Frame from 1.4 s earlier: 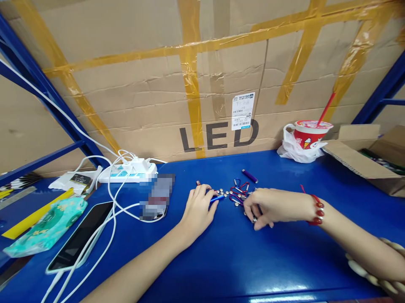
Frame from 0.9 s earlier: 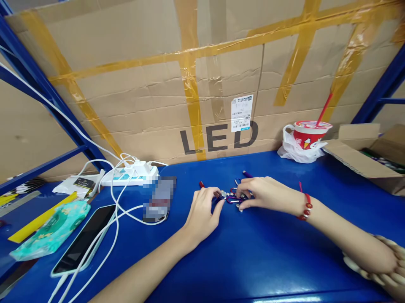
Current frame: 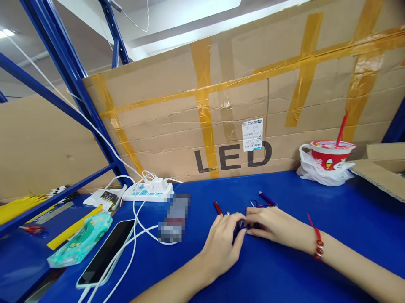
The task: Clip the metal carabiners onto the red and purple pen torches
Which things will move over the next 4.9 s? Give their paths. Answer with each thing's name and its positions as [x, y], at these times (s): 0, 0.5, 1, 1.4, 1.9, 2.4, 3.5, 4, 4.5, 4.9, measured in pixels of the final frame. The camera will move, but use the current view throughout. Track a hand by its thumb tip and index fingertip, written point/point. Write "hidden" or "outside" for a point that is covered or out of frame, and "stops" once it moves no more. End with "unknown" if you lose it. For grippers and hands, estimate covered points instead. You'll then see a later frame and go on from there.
blue pen torch: [239, 226] [237, 223] [238, 227] [238, 225] [238, 225] [240, 225] [237, 222] [231, 222] stops
left hand: [243, 231]/[248, 220] [243, 228]/[245, 218] [243, 229]/[246, 219] [243, 227]/[246, 217] [243, 228]/[248, 217] [245, 230]/[248, 219] [241, 225]/[243, 210] [239, 222]/[241, 217] [240, 225]/[242, 220] [237, 221]/[239, 217]
right hand: [249, 230]/[249, 231] [246, 233]/[245, 229] [243, 232]/[242, 227] [242, 232]/[243, 229] [244, 233]/[248, 231] [248, 234]/[250, 232] [249, 225]/[250, 225] [249, 216]/[241, 216] [246, 222]/[240, 222] [247, 221]/[247, 217]

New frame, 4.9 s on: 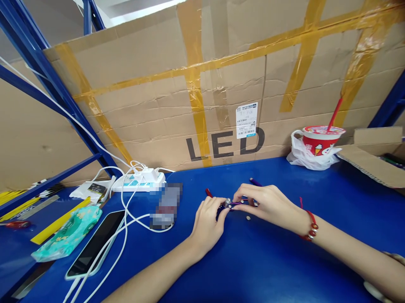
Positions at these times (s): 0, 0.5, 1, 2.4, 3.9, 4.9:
right hand: [236, 207]/[236, 203] [248, 219]/[248, 219] [246, 227]/[247, 224] [243, 232]/[244, 226] [235, 216]/[235, 215] [233, 204]/[228, 203]

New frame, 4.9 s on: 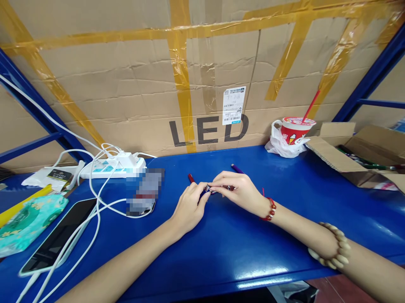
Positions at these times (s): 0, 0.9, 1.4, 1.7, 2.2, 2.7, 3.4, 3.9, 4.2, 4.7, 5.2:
left hand: [208, 192]/[211, 190] [213, 198]/[217, 193] [220, 199]/[223, 189] [267, 208]/[258, 195] [277, 209]/[276, 206] [283, 217]/[282, 211] [280, 225]/[278, 218] [272, 221]/[270, 216] [275, 225]/[266, 211] [277, 215]/[278, 210] [268, 212]/[264, 201]
right hand: [214, 188]/[209, 188] [224, 184]/[227, 186] [221, 173]/[218, 174] [222, 172]/[219, 172] [225, 170]/[221, 169] [224, 172]/[218, 168] [224, 175]/[218, 169] [223, 177]/[216, 172] [223, 178]/[216, 173] stops

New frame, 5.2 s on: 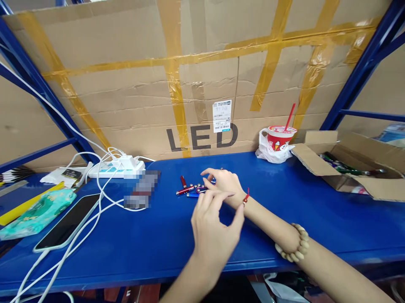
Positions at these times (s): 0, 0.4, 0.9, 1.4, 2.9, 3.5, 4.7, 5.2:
left hand: [234, 203]/[231, 194] [194, 199]/[197, 194] [197, 198]/[197, 196] [194, 200]/[194, 197] [197, 199]/[189, 203] [193, 193]/[190, 197] [196, 196]/[195, 194] [188, 191]/[195, 189]
right hand: [206, 179]/[201, 176] [204, 185]/[204, 184] [208, 182]/[204, 183] [209, 185]/[206, 186] [205, 186]/[205, 187] [194, 191]/[191, 189] [193, 195]/[198, 194] [197, 196]/[198, 192]

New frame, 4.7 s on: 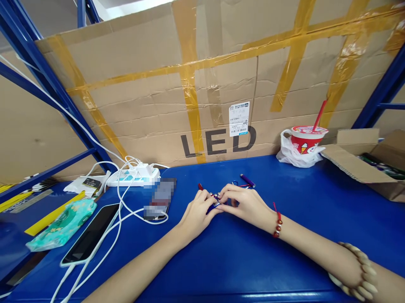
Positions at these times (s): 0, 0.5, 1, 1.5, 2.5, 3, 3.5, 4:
blue pen torch: [212, 206] [209, 202] [203, 200] [215, 206] [217, 206] [216, 204] [210, 202] [213, 203]
purple pen torch: [247, 180] [247, 180] [247, 180] [247, 180] [243, 175] [249, 167] [244, 171] [237, 185]
left hand: [220, 207]/[218, 204] [211, 201]/[217, 199] [212, 199]/[215, 199] [221, 208]/[220, 207] [223, 209]/[221, 207] [220, 206]/[219, 204] [216, 201]/[211, 205] [216, 202]/[211, 205]
right hand: [218, 206]/[222, 205] [221, 207]/[220, 202] [225, 212]/[222, 211] [233, 195]/[230, 195] [239, 177]/[236, 175] [250, 165]/[241, 163] [242, 171]/[241, 173] [231, 186]/[230, 186]

